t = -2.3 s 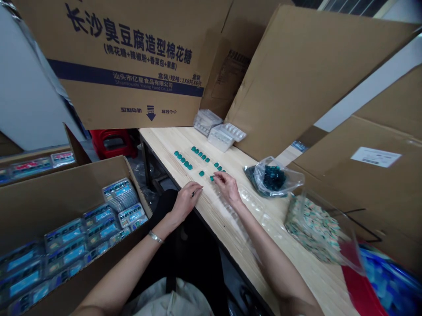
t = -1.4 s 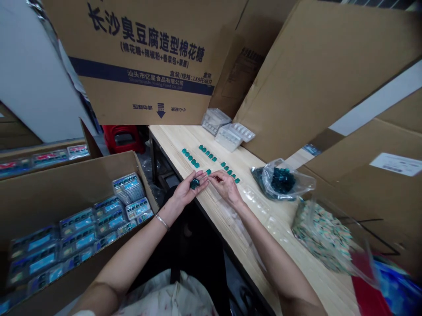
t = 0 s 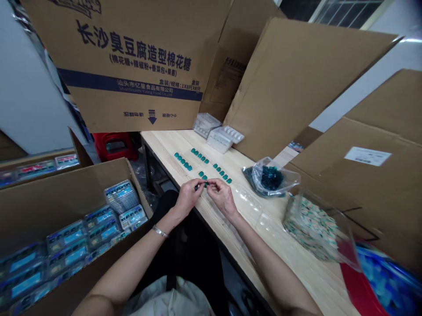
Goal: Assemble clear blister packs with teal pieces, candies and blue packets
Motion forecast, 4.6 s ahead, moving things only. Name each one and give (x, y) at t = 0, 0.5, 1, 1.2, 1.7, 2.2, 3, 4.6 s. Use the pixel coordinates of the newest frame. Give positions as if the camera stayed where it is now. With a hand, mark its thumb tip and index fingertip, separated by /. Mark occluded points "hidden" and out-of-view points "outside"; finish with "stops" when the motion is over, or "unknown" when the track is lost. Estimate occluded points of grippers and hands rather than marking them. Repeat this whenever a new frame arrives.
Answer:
small bunch of teal pieces: (196, 187) (195, 187) (193, 187) (192, 188) (190, 188) (193, 192) (197, 186) (205, 192)
left hand: (205, 184)/(208, 182) (204, 185)/(206, 183) (208, 197)/(207, 200) (206, 197)/(206, 199) (194, 177)/(199, 179) (199, 177)/(204, 177) (210, 184)/(209, 180) (217, 192)/(216, 177)
right hand: (208, 186)/(206, 182) (207, 184)/(205, 181) (211, 180)/(210, 179) (208, 180)/(207, 180) (207, 180)/(205, 178) (208, 184)/(206, 181) (212, 183)/(210, 180) (216, 185)/(213, 189)

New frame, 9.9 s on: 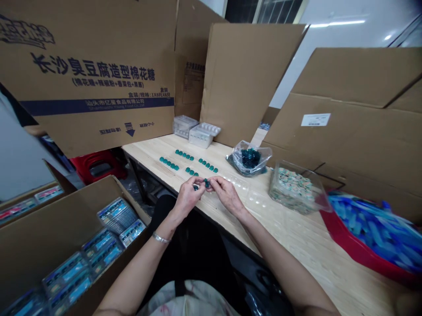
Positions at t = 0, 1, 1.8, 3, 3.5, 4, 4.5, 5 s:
small teal piece: (207, 183) (205, 182) (200, 179) hidden hidden hidden hidden (199, 177)
small teal piece: hidden hidden hidden hidden (196, 178) (203, 176) (202, 179) (203, 183)
small bunch of teal pieces: (196, 186) (197, 186) (183, 189) (178, 183) (189, 184) (191, 183) (192, 183) (194, 184)
left hand: (206, 183)/(204, 181) (204, 183)/(207, 179) (195, 186)/(194, 184) (175, 170)/(188, 170) (190, 174)/(195, 172) (202, 179)/(202, 174) (203, 180)/(203, 179) (203, 183)/(203, 181)
right hand: (210, 179)/(207, 182) (209, 185)/(206, 185) (202, 179)/(200, 178) (186, 183)/(185, 177) (197, 181)/(194, 177) (207, 177)/(204, 174) (204, 183)/(202, 181) (205, 181)/(204, 181)

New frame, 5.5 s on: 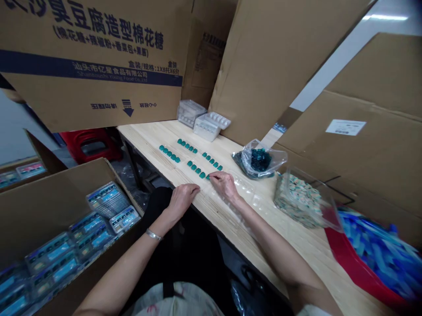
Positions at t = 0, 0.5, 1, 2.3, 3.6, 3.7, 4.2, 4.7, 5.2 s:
small teal piece: hidden hidden (203, 181) (217, 183) stops
left hand: (200, 190)/(202, 190) (193, 174)/(199, 177) (195, 170)/(210, 173) (215, 186)/(219, 183) (217, 186)/(219, 180) (219, 186)/(220, 180) (214, 187)/(219, 181) (214, 186)/(219, 180) (217, 186)/(223, 179)
right hand: (212, 177)/(208, 177) (208, 180)/(205, 181) (203, 186)/(201, 178) (219, 189)/(216, 183) (227, 190)/(221, 188) (227, 190)/(221, 188) (224, 194)/(216, 186) (225, 192)/(219, 185) (227, 193)/(219, 189)

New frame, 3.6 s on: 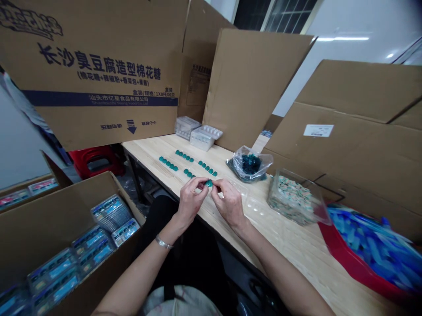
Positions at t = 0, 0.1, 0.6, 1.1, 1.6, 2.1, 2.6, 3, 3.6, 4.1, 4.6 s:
small teal piece: (209, 183) (210, 183) (208, 183) (208, 183) (207, 183) (212, 187) (210, 188) (217, 188) (244, 201) (270, 213) (225, 189)
left hand: (207, 186)/(210, 181) (209, 185)/(210, 180) (206, 186)/(209, 181) (205, 186)/(209, 180) (208, 185)/(212, 179) (210, 188)/(213, 186) (208, 189)/(211, 185) (214, 190)/(216, 187) unknown
right hand: (216, 187)/(211, 186) (216, 187)/(211, 186) (214, 191)/(207, 185) (213, 189)/(208, 183) (215, 190)/(209, 187) (218, 188)/(216, 192) (224, 189)/(221, 191) (230, 195)/(225, 195) unknown

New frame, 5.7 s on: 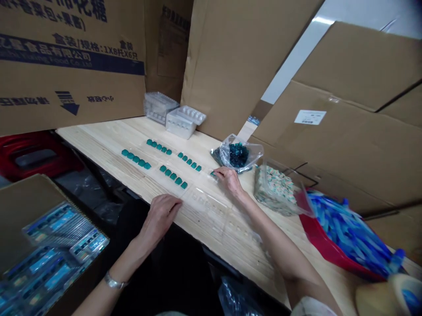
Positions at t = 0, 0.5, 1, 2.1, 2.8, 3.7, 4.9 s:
handful of dark teal pieces: hidden hidden hidden hidden (243, 150) (242, 151) (233, 166)
left hand: (181, 205)/(183, 204) (181, 205)/(183, 204) (180, 205)/(183, 204) (193, 199)/(194, 195) (243, 156)/(242, 149) (243, 157)/(243, 154) (237, 152)/(236, 159)
right hand: (214, 173)/(212, 173) (215, 172)/(211, 175) (211, 172)/(207, 173) (219, 169)/(215, 165) (272, 159)/(265, 157) (273, 184)/(264, 186) (246, 182)/(243, 177)

